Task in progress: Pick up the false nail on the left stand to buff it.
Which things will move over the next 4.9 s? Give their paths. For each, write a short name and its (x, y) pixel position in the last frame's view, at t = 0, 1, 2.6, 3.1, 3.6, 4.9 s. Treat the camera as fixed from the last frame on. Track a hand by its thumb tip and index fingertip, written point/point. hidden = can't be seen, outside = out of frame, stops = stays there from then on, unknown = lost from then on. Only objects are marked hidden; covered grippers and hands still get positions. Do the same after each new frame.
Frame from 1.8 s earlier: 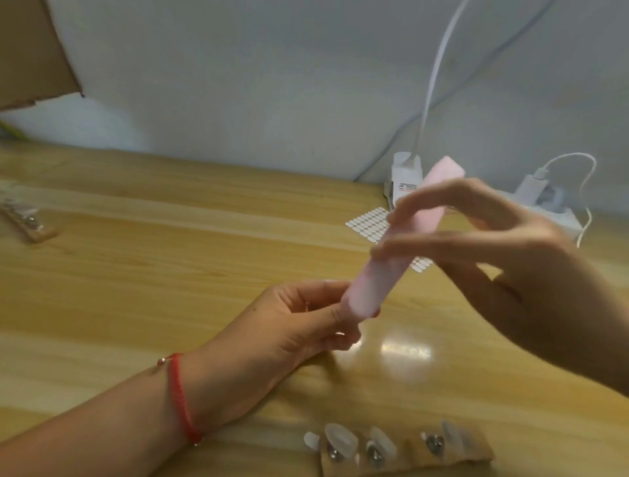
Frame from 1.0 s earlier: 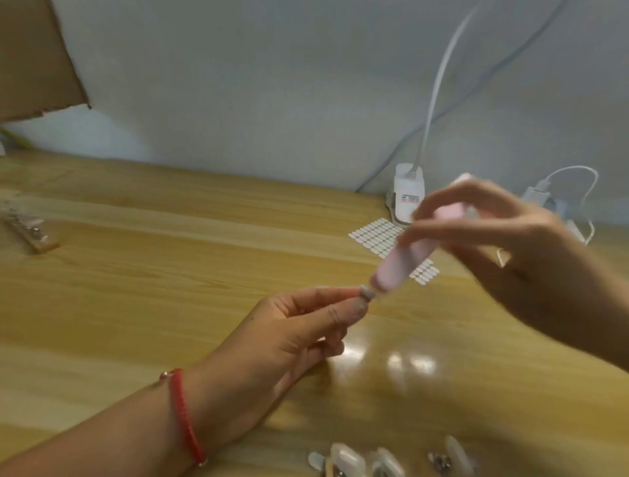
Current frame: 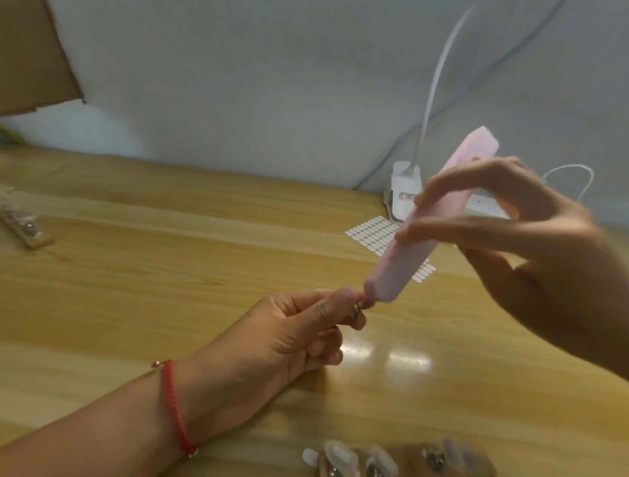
pink nail buffer: (432, 214) (369, 332) (403, 235) (346, 344) (449, 340) (449, 340)
left hand: (357, 302)/(372, 318) (369, 322)/(371, 327) (346, 295)/(363, 309) (365, 314)/(375, 304) unknown
right hand: (455, 232)/(397, 230) (402, 283)/(347, 282) (421, 242)/(368, 249) (353, 330)/(307, 361) unknown

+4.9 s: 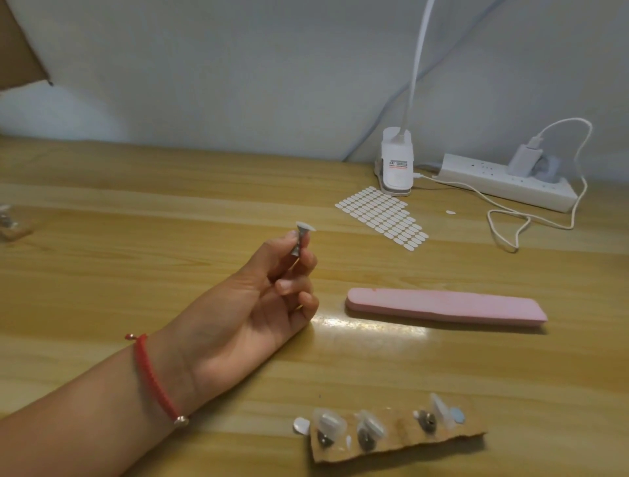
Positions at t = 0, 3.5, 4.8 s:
pink nail buffer: (445, 306) hidden (408, 251)

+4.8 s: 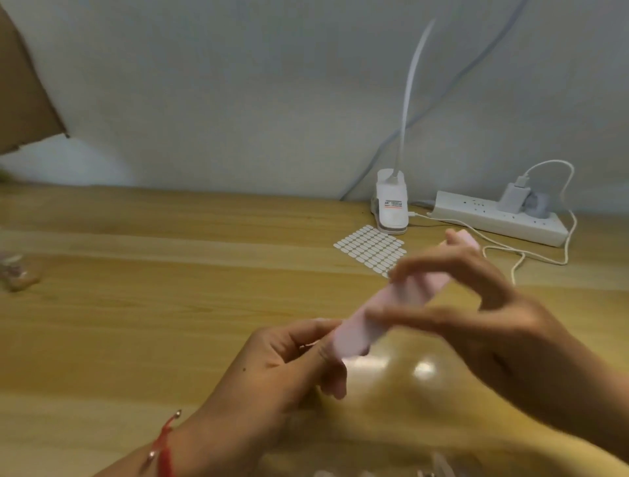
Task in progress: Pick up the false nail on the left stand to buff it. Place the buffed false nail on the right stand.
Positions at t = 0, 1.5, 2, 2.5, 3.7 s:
pink nail buffer: (405, 295) (464, 304) stops

